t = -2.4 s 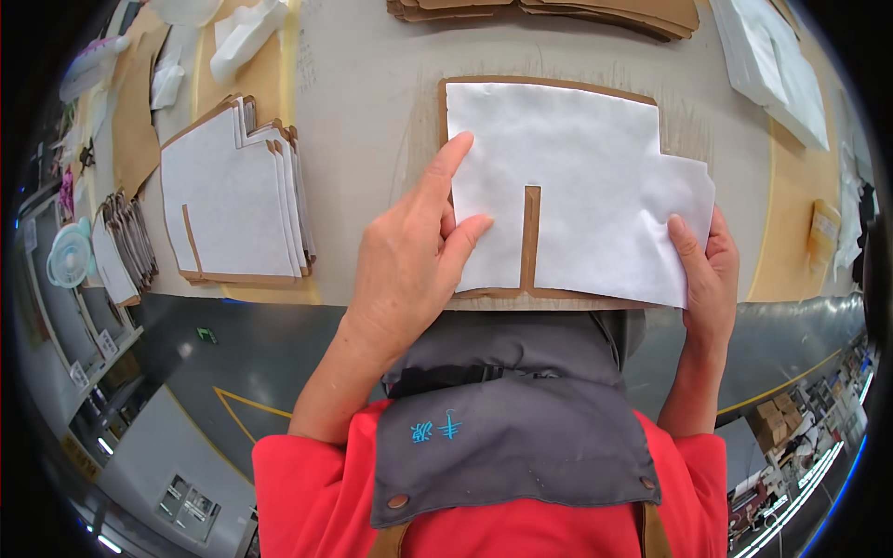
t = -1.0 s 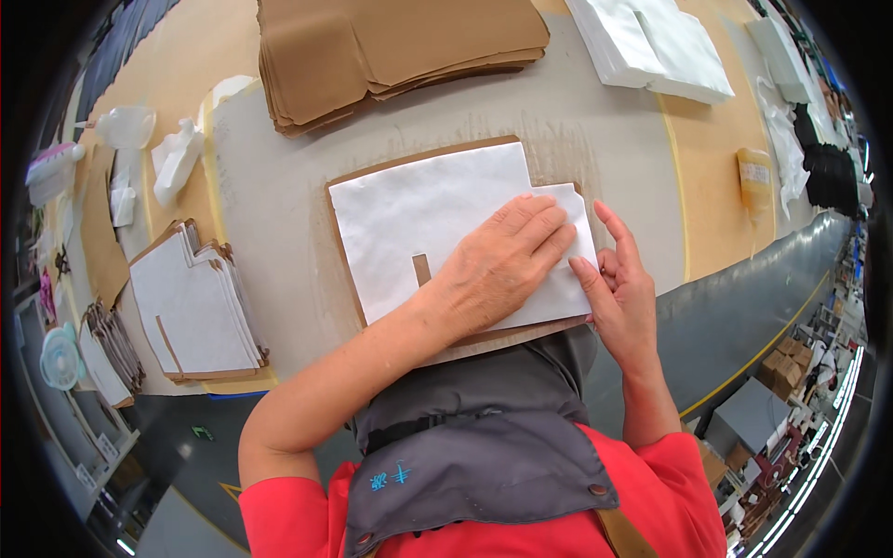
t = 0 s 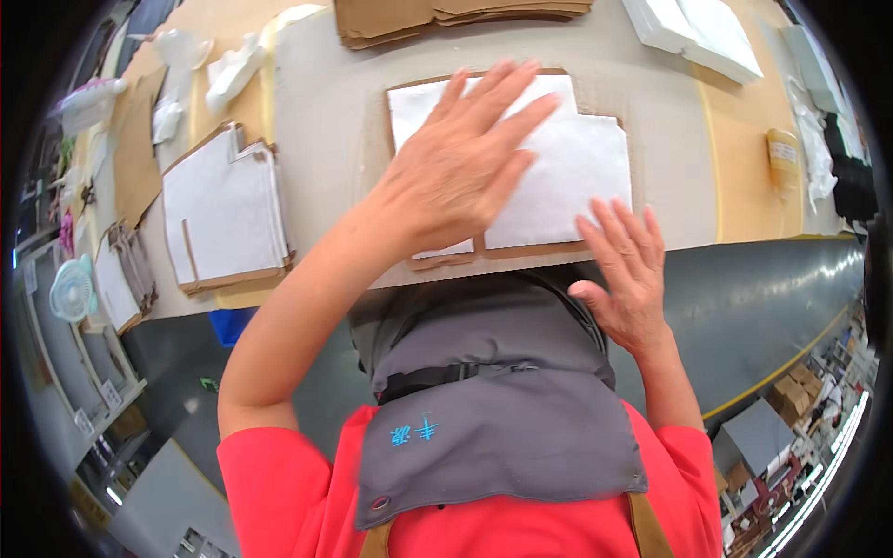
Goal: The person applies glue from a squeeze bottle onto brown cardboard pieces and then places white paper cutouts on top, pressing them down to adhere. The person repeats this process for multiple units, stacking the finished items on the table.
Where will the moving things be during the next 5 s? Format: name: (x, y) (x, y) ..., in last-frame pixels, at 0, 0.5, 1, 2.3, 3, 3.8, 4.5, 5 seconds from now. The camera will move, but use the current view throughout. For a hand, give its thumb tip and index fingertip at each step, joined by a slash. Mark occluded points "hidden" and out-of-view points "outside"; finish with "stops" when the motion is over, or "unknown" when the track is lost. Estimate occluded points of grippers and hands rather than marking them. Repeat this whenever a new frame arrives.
white paper cutout: (537, 174) (537, 174) (537, 174) (537, 174) (464, 159) (475, 161) (759, 304) (676, 120)
left hand: (517, 163)/(552, 117) (416, 271)/(449, 247) (448, 214)/(466, 162) (415, 187)/(367, 131) (395, 168)/(375, 125) (393, 137)/(429, 119) (408, 142)/(435, 106) (565, 296)/(586, 223)
right hand: (567, 285)/(580, 220) (530, 293)/(517, 243) (514, 229)/(525, 147) (477, 138)/(482, 95) (461, 107)/(452, 104) (524, 133)/(519, 127) (813, 200)/(800, 175) (758, 68)/(753, 51)

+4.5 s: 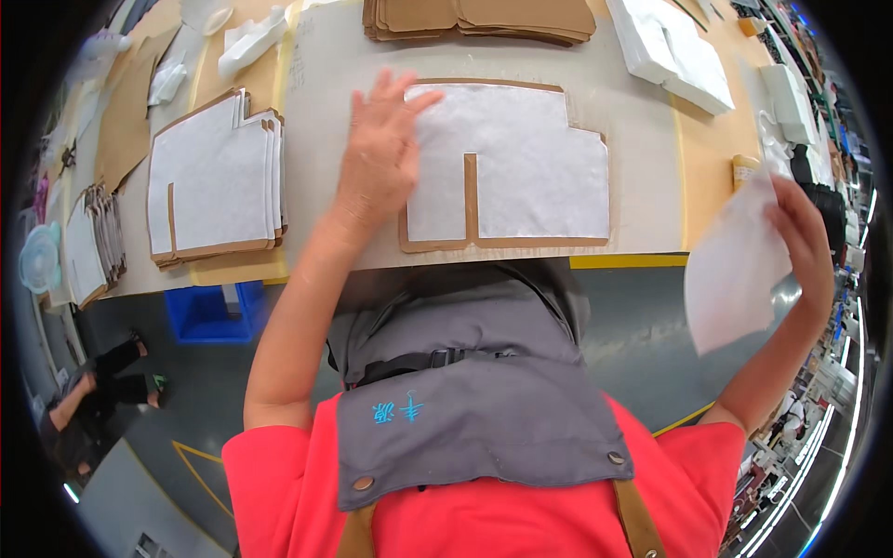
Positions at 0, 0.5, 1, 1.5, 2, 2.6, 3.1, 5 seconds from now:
brown cardboard piece: (472, 181) (472, 181) (472, 181) (479, 181) (462, 201) (166, 199) (175, 196) (175, 196)
white paper cutout: (733, 265) (692, 172) stops
white paper cutout: (505, 165) (505, 165) (505, 165) (507, 157) (501, 157) (189, 176) (216, 171) (216, 171)
brown cardboard piece: (481, 13) (481, 13) (481, 13) (481, 13) (481, 13) (481, 13) outside (593, 122)
left hand: (415, 132)/(445, 102) (544, 291)/(567, 225) (495, 260)/(498, 186) (421, 196)/(404, 143) (412, 171)/(417, 148) (129, 198)/(136, 192) (172, 177)/(159, 161) (566, 65)/(588, 55)
right hand: (774, 212)/(763, 191) (734, 103)/(731, 88) (556, 105)/(547, 72) (547, 108)/(561, 92) (623, 149)/(623, 134) (215, 100)/(232, 90) (430, 32)/(430, 14) unknown

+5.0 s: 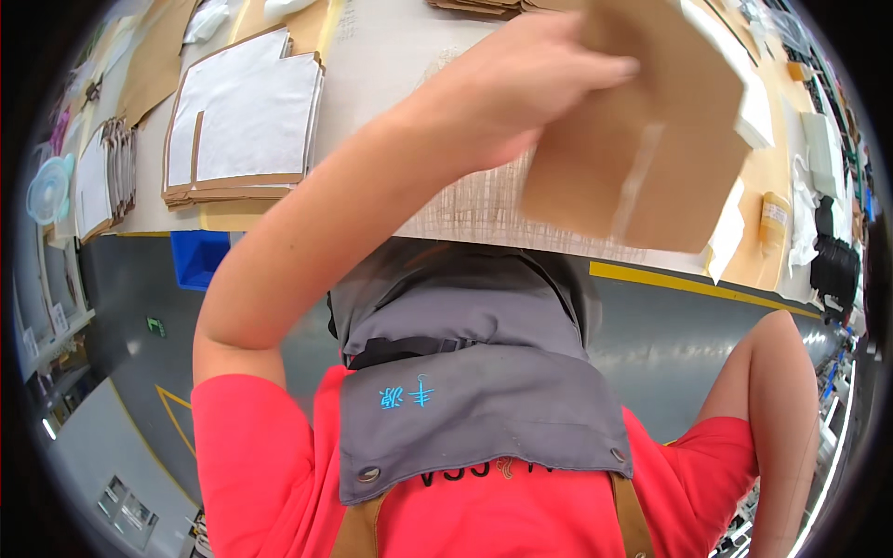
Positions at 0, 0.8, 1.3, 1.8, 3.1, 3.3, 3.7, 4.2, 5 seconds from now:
brown cardboard piece: (642, 126) (536, 159) stops
amber glue squeeze bottle: (773, 222) (773, 222) (773, 222) (773, 219) (577, 112) (574, 118) (613, 135) (669, 163) (705, 182)
left hand: (632, 63)/(650, 59) (483, 116)/(486, 110) (474, 136)/(479, 64) (503, 184)/(515, 116) (459, 186)/(457, 145) (459, 186)/(456, 144) (456, 186)/(457, 145) (448, 185)/(450, 146) unknown

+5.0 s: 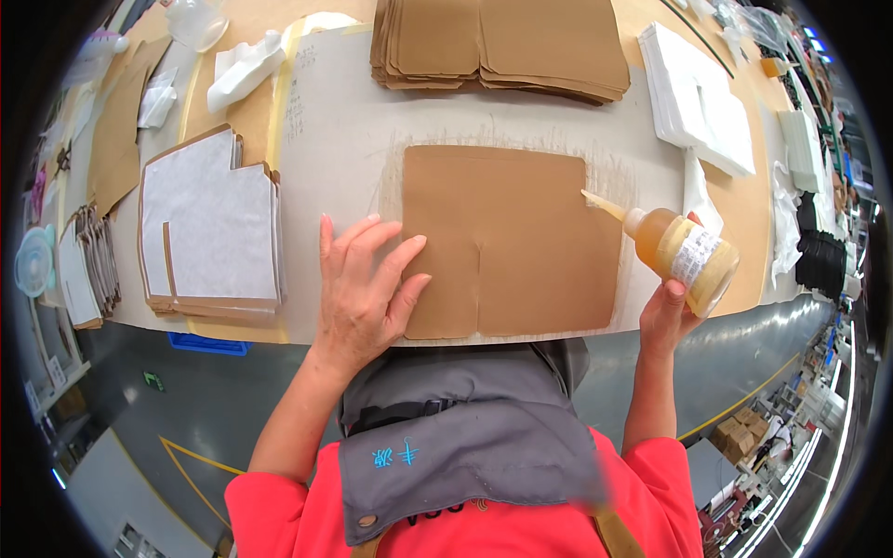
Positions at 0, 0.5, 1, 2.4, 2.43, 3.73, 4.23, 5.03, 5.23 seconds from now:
amber glue squeeze bottle: (684, 258) (690, 289) (698, 309) (652, 362) (649, 362) (592, 306) (621, 303) (604, 381) (618, 391)
right hand: (674, 284)/(716, 235) (676, 313)/(725, 270) (689, 334)/(727, 297) (669, 387)/(664, 346) (666, 386)/(661, 344) (537, 371)/(630, 265) (599, 350)/(655, 254) (559, 439)/(640, 347) (583, 448)/(655, 356)

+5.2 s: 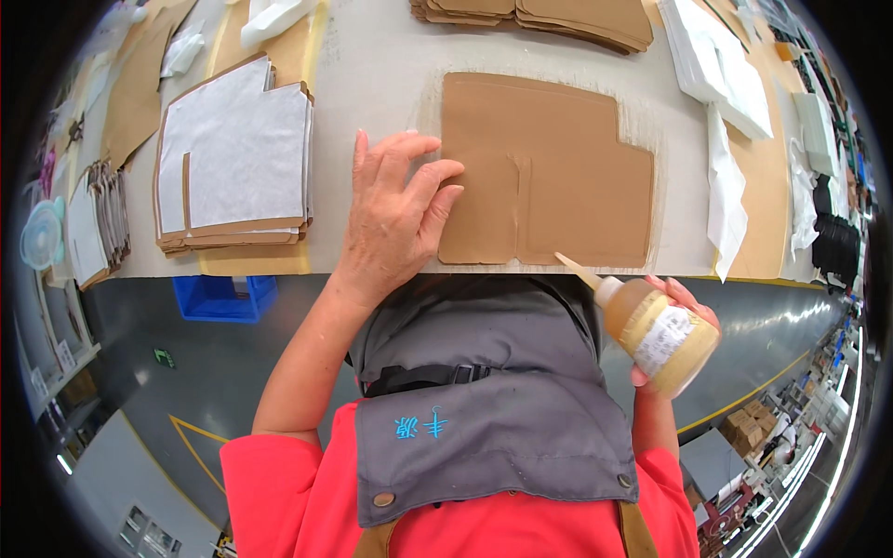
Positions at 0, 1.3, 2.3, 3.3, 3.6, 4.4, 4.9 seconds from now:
amber glue squeeze bottle: (659, 333) (644, 247) (631, 103) (598, 161) (591, 234) (778, 211) (782, 212)
left hand: (449, 190)/(452, 170) (453, 190)/(454, 171) (421, 167)/(429, 149) (420, 166)/(428, 148) (421, 164)/(428, 148) (395, 167)/(407, 151) (385, 171)/(397, 152)
right hand: (625, 394)/(694, 297) (660, 283)/(663, 202) (675, 130)/(640, 87) (634, 187)/(617, 128) (608, 288)/(612, 179) (773, 188)/(782, 194) (723, 127)/(718, 121)

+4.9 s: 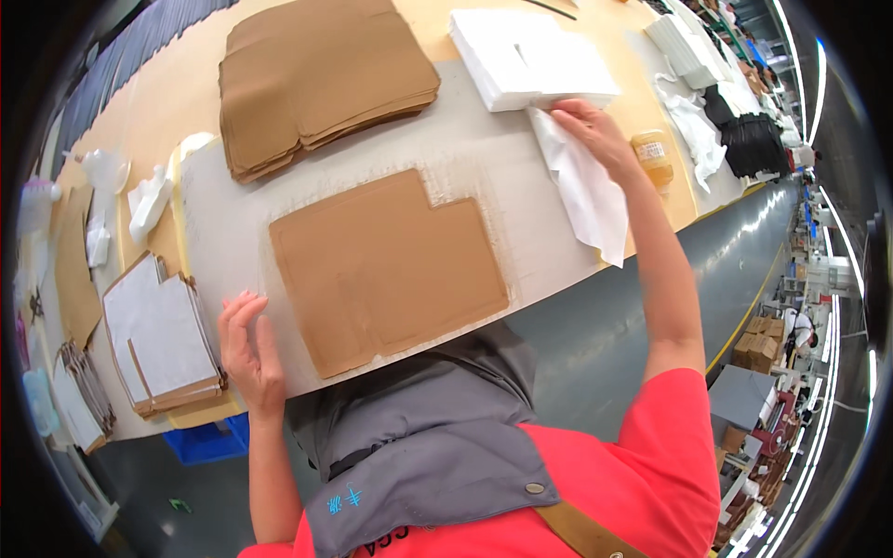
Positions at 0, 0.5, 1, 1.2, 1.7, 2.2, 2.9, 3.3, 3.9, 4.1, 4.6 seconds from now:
white paper cutout: (586, 188) (604, 203) (691, 354) (687, 401) (581, 366) (453, 301) (213, 287) (399, 341) (379, 320) (359, 347) (389, 313)
left hand: (259, 321)/(262, 303) (258, 320)/(259, 301) (540, 318)/(534, 192) (614, 417)/(663, 289) (524, 383)/(545, 350) (393, 360)/(425, 291) unknown
right hand: (555, 116)/(553, 111) (601, 155)/(597, 147) (744, 339)/(735, 325) (725, 378)/(714, 373) (616, 348)/(609, 327) (651, 188)/(610, 154) (481, 352)/(446, 286) (487, 314)/(475, 311) (497, 314)/(487, 301) (527, 332)/(521, 314) (492, 305)/(482, 290)

